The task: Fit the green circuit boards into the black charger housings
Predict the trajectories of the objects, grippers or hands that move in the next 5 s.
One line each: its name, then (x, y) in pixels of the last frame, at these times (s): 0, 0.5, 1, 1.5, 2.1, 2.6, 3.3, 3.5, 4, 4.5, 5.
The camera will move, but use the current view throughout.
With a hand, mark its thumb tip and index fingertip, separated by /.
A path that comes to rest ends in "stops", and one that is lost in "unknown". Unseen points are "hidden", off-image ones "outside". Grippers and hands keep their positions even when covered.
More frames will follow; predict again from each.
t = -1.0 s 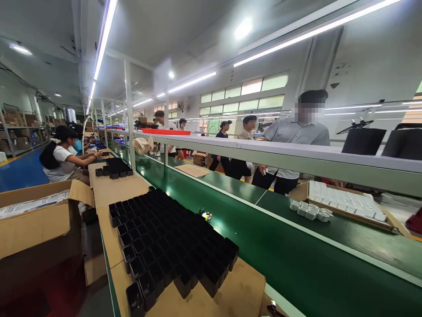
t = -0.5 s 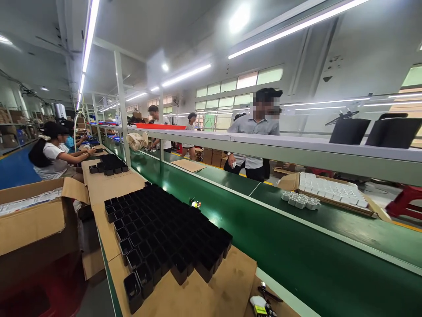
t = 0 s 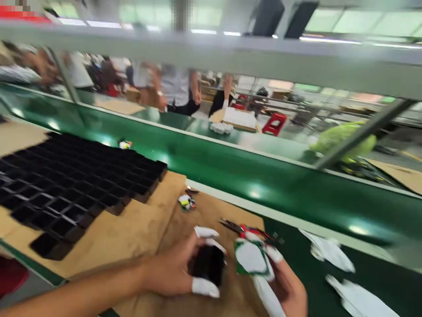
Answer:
black charger housing: (208, 267) (208, 273) (209, 274) (206, 276) (204, 275) (204, 275) (203, 272) (206, 272) (204, 275) (203, 275) (205, 271)
green circuit board with black plug cap: hidden (237, 283) (236, 293) (221, 289) (215, 286) (216, 285) (215, 280) (227, 286) (221, 286) (215, 282) (222, 285)
left hand: (218, 314)/(219, 240) (215, 298)/(221, 258) (215, 298)/(220, 260) (216, 309)/(223, 261) (214, 307)/(223, 261) (215, 308)/(222, 260) (213, 296)/(221, 258) (218, 303)/(220, 259) stops

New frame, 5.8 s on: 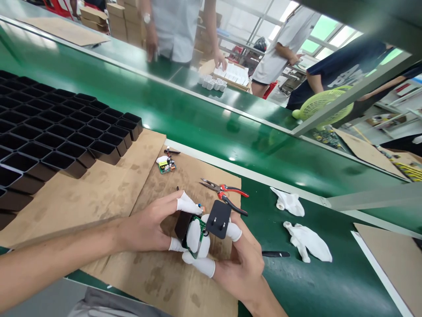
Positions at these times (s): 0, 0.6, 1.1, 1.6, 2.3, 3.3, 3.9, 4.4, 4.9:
black charger housing: (184, 229) (184, 228) (186, 223) (186, 211) (229, 274) (219, 266) (222, 262) (223, 263) (222, 268)
green circuit board with black plug cap: (195, 236) (193, 232) (193, 226) (184, 213) (237, 283) (230, 285) (232, 275) (235, 271) (237, 282)
left hand: (191, 251)/(204, 215) (191, 250)/(203, 219) (191, 238)/(196, 212) (188, 225)/(186, 204) (189, 230)/(187, 212) (185, 224)/(184, 213) (185, 225)/(184, 215) (186, 226)/(185, 217) (186, 227)/(185, 219)
right hand: (188, 246)/(203, 224) (184, 244)/(197, 217) (184, 236)/(197, 209) (193, 229)/(184, 216) (233, 303)/(233, 292) (207, 290)/(223, 228) (227, 282)/(228, 270) (232, 278)/(235, 267) (254, 268)/(248, 252)

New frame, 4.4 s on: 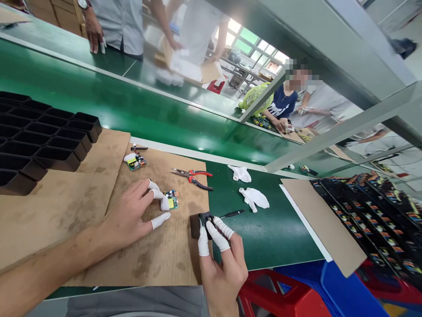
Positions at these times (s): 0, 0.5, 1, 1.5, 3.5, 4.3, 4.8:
black charger housing: (199, 226) (199, 231) (199, 231) (198, 223) (202, 240) stops
green circuit board with black plug cap: (204, 223) (207, 229) (207, 229) hidden (207, 241) (209, 243) hidden
left hand: (164, 208)/(162, 201) (165, 208)/(163, 202) (163, 208)/(162, 203) (164, 209)/(163, 204) (171, 218)/(167, 211) (202, 254)/(199, 237) (201, 256)/(200, 241)
right hand: (206, 234)/(206, 223) (220, 221)/(215, 212) (189, 216)/(211, 211) (203, 223)/(191, 211) (208, 250)/(207, 246) (208, 253)/(214, 253) (213, 258)/(206, 260)

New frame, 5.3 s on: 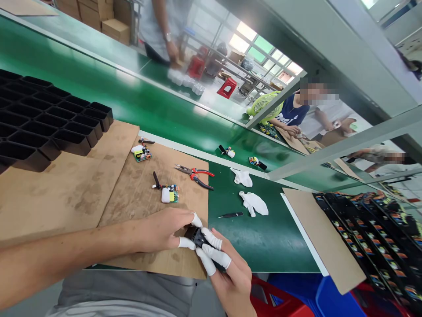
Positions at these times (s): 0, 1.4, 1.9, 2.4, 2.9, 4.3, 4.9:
black charger housing: (197, 238) (203, 241) (199, 239) (206, 240) (205, 238) (203, 233) (202, 229)
left hand: (194, 248)/(195, 235) (185, 218)/(194, 218) (187, 217)/(194, 220) (189, 215)/(193, 220) (188, 214)/(194, 217) (190, 212)/(195, 211) (191, 182)/(189, 175)
right hand: (204, 252)/(199, 248) (200, 250)/(204, 237) (202, 244)/(198, 233) (203, 248)/(209, 237) (202, 246)/(206, 235) (205, 237)/(200, 227) (206, 235)/(201, 228)

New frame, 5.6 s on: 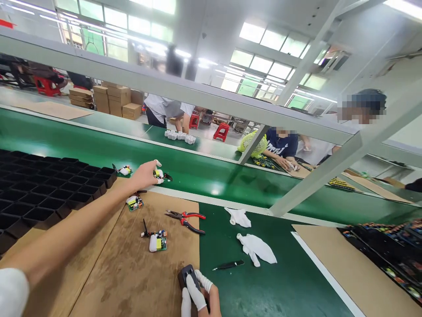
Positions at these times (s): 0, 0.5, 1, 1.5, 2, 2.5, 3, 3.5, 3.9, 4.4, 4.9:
black charger housing: (187, 281) (188, 283) (177, 285) (179, 284) (179, 284) (178, 284) (176, 284) (218, 294) (215, 302) (185, 284) (176, 282)
green circuit board with black plug cap: (159, 174) (114, 224) (118, 224) (118, 225) (119, 223) (116, 224) (117, 224) (117, 227) stops
left hand: (164, 178)/(161, 170) (126, 235)/(125, 227) (127, 232)/(125, 222) (128, 232)/(126, 222) (127, 232)/(126, 222) (126, 232)/(124, 224) (125, 233)/(124, 224) (123, 233)/(122, 226) (121, 233)/(121, 227) (124, 234)/(121, 226) (125, 233)/(122, 224)

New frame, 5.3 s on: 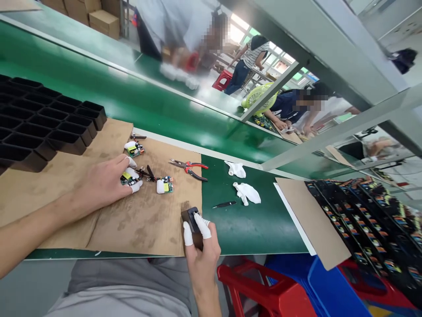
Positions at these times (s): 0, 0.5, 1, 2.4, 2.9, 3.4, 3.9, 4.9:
black charger housing: (191, 222) (189, 227) (190, 230) (241, 230) (212, 143) (194, 127) (185, 119) (185, 119)
green circuit board with black plug cap: (130, 178) (129, 178) (130, 178) (130, 179) (136, 179) (139, 171) (149, 167) (169, 181)
left hand: (132, 181)/(129, 172) (133, 181)/(131, 170) (135, 181)/(131, 171) (135, 181)/(131, 176) (135, 182)/(136, 174) (142, 176)/(142, 164) (153, 171)/(148, 160) (47, 152)/(37, 153)
right hand: (190, 226)/(192, 212) (195, 230)/(190, 220) (192, 230)/(188, 223) (245, 227)/(234, 212) (215, 135)/(215, 134) (186, 128)/(194, 120) (143, 186)/(156, 158) (167, 185)/(167, 163)

